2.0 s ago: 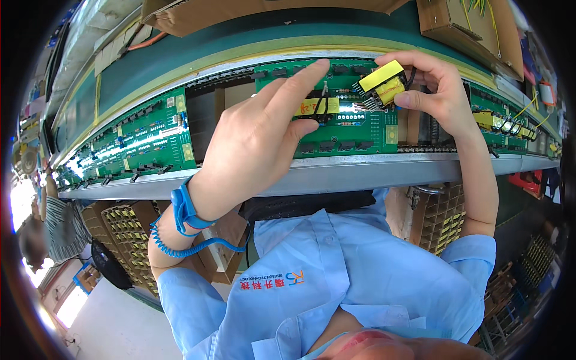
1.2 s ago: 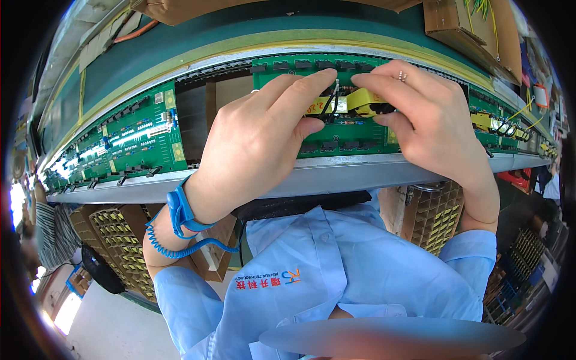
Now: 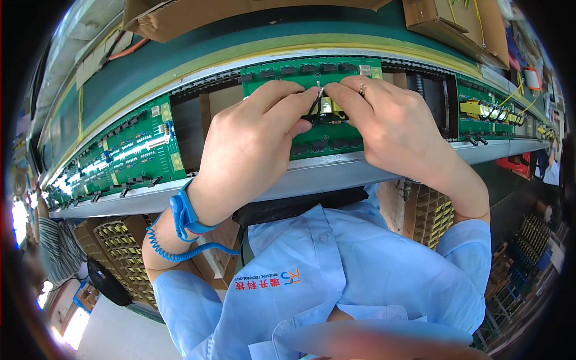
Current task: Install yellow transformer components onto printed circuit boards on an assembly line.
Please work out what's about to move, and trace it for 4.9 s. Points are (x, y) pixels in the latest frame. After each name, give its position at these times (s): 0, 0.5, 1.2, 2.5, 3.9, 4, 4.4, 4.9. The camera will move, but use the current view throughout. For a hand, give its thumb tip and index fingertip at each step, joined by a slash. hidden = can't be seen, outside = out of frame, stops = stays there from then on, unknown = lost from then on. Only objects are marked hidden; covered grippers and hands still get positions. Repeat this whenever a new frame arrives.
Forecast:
yellow transformer: (337, 106) (355, 102) stops
yellow transformer: hidden hidden hidden (119, 62) (226, 105) (226, 105) (252, 109) (271, 113)
yellow-green wire with ring terminal: hidden hidden hidden (432, 51) (380, 59) stops
left hand: (301, 125)/(315, 95) (285, 93)/(296, 59) unknown
right hand: (356, 116)/(342, 90) (366, 107)/(340, 61) outside (419, 68)/(418, 67) (374, 117)/(376, 97) (374, 118)/(378, 100) (369, 119)/(375, 99) (367, 117)/(375, 100)

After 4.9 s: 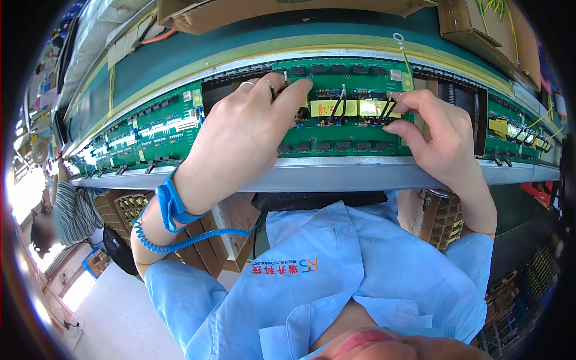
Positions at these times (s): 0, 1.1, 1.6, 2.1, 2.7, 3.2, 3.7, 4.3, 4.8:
yellow transformer: (378, 108) (378, 108) (493, 134) (502, 130) hidden hidden hidden hidden hidden
yellow transformer: (299, 110) (317, 106) (438, 119) (458, 117) hidden hidden hidden hidden hidden
green circuit board: (342, 110) (342, 110) (467, 137) (547, 148) stops
green circuit board: (169, 129) (169, 129) (169, 129) (169, 129) (169, 129) (210, 131) (336, 108) (341, 108) (341, 108)
left hand: (278, 120)/(307, 83) (307, 123)/(327, 94) (405, 131)/(449, 91) (411, 136)/(455, 69) (154, 140)/(124, 116) (222, 153)/(191, 114) (317, 150)/(330, 91) unknown
right hand: (393, 124)/(402, 107) (407, 166)/(421, 157) (384, 178)/(384, 155) (414, 170)/(413, 149) (497, 172)/(492, 139) (516, 165)/(516, 142) unknown

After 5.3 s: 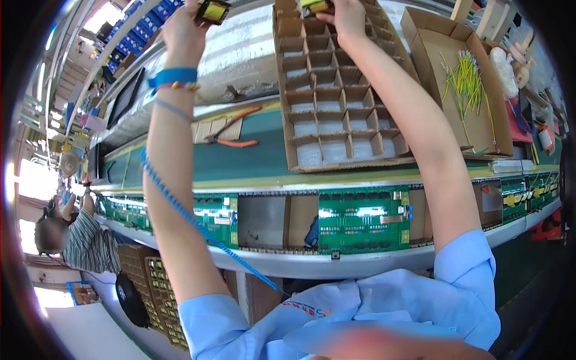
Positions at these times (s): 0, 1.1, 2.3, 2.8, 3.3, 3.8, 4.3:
yellow transformer: (213, 12) (313, 198) (353, 218) (362, 221) (364, 222) (365, 218) (365, 218)
yellow transformer: (314, 6) hidden hidden hidden hidden (403, 218) (392, 213)
cardboard divider tray: (342, 90) (365, 117) hidden hidden (347, 161) (342, 160) (400, 155)
left hand: outside (308, 207)/(309, 180) (343, 228)/(357, 207) (351, 231)/(368, 213) (349, 234)/(374, 206) (344, 178)/(351, 150) (363, 199)/(371, 167)
right hand: outside (412, 52)/(413, 53) unknown

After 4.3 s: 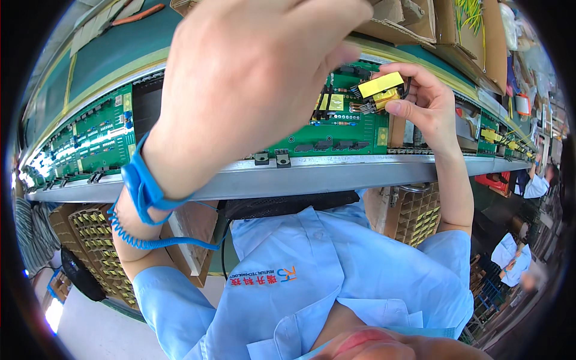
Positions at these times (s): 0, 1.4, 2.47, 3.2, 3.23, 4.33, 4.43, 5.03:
yellow transformer: (381, 93) (346, 96) (325, 99) (325, 91) (325, 93) (402, 112) stops
cardboard divider tray: (387, 18) outside stops
left hand: (328, 62)/(349, 10) (280, 110)/(306, 81) (274, 110)/(310, 83) (285, 106)/(317, 82) (288, 107)/(319, 84) unknown
right hand: (386, 106)/(382, 68) (347, 106)/(338, 81) (347, 115)/(340, 99) (344, 111)/(338, 94) (345, 112)/(341, 95) (452, 41)/(455, 38) (451, 42)/(454, 39) (464, 30)/(465, 19)

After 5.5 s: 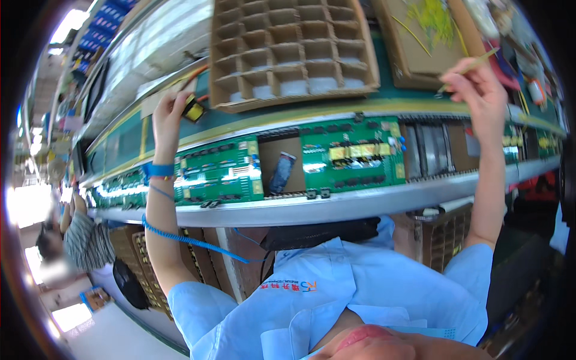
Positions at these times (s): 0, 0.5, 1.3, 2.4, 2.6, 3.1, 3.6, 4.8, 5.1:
yellow transformer: (344, 153) (344, 153) (344, 153) (344, 153) (344, 153) (344, 153) (344, 153) (344, 153) (461, 150)
yellow transformer: (374, 150) (374, 150) (374, 150) (374, 150) (374, 150) (374, 150) (374, 150) (374, 150) (480, 152)
yellow transformer: (193, 110) (194, 108) (202, 127) (308, 141) (306, 141) (313, 146) (330, 143) (414, 150) (462, 161)
green circuit board: (352, 155) (352, 155) (352, 155) (352, 155) (352, 155) (352, 155) (352, 155) (417, 155) (469, 165)
yellow-green wire with ring terminal: (470, 67) (414, 113) (412, 141) (445, 148) stops
left hand: (180, 94)/(184, 91) (191, 111)/(185, 93) (195, 141)/(180, 116) (288, 164)/(282, 134) (286, 164)/(281, 134) (289, 169)/(293, 142) (299, 167)/(318, 138) (367, 161)/(389, 136) (412, 154)/(442, 121)
right hand: (452, 75)/(452, 69) (408, 127)/(410, 121) (418, 145)/(424, 142) (378, 169)/(367, 149) (375, 165)/(368, 148) (376, 164)/(368, 147) (378, 166)/(369, 145) (388, 220)/(379, 204) (399, 205)/(395, 181)

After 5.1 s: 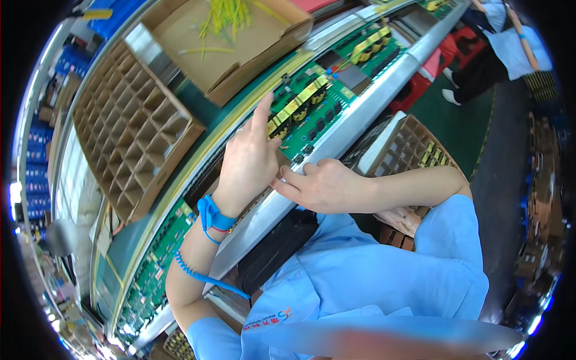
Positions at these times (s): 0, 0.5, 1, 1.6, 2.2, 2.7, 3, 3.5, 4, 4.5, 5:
yellow transformer: (288, 110) (349, 76) (349, 76) hidden hidden hidden hidden hidden hidden hidden hidden
yellow transformer: (311, 90) (376, 59) (376, 59) hidden hidden hidden hidden hidden hidden hidden hidden
yellow transformer: (271, 128) (326, 95) (326, 95) hidden hidden hidden hidden hidden hidden hidden hidden
green circuit board: (304, 115) (357, 86) stops
cardboard divider tray: (131, 130) (131, 130) (118, 135) (139, 335) outside (332, 357) (311, 345) hidden hidden hidden hidden
cardboard divider tray with yellow transformers: (416, 155) (416, 155) (416, 155) (416, 155) (416, 155) (416, 155) (416, 155) (416, 155) (416, 155) (416, 179) (419, 181)
left hand: (273, 145)/(270, 96) (282, 130)/(274, 79) (162, 182)/(151, 173) (182, 346)/(176, 351) outside (331, 340)/(333, 343) outside outside (347, 274)/(357, 250) (386, 185)/(382, 191) (389, 192)/(387, 193)
right hand: (301, 192)/(278, 178) (317, 155)/(298, 142) (373, 100)/(351, 83) (294, 45)/(278, 38) (124, 209)/(116, 218) (188, 321)/(181, 331) (208, 330)/(198, 325) (259, 322)/(243, 316) (473, 195)/(477, 191) (462, 193)/(460, 188) (458, 190)/(456, 187)

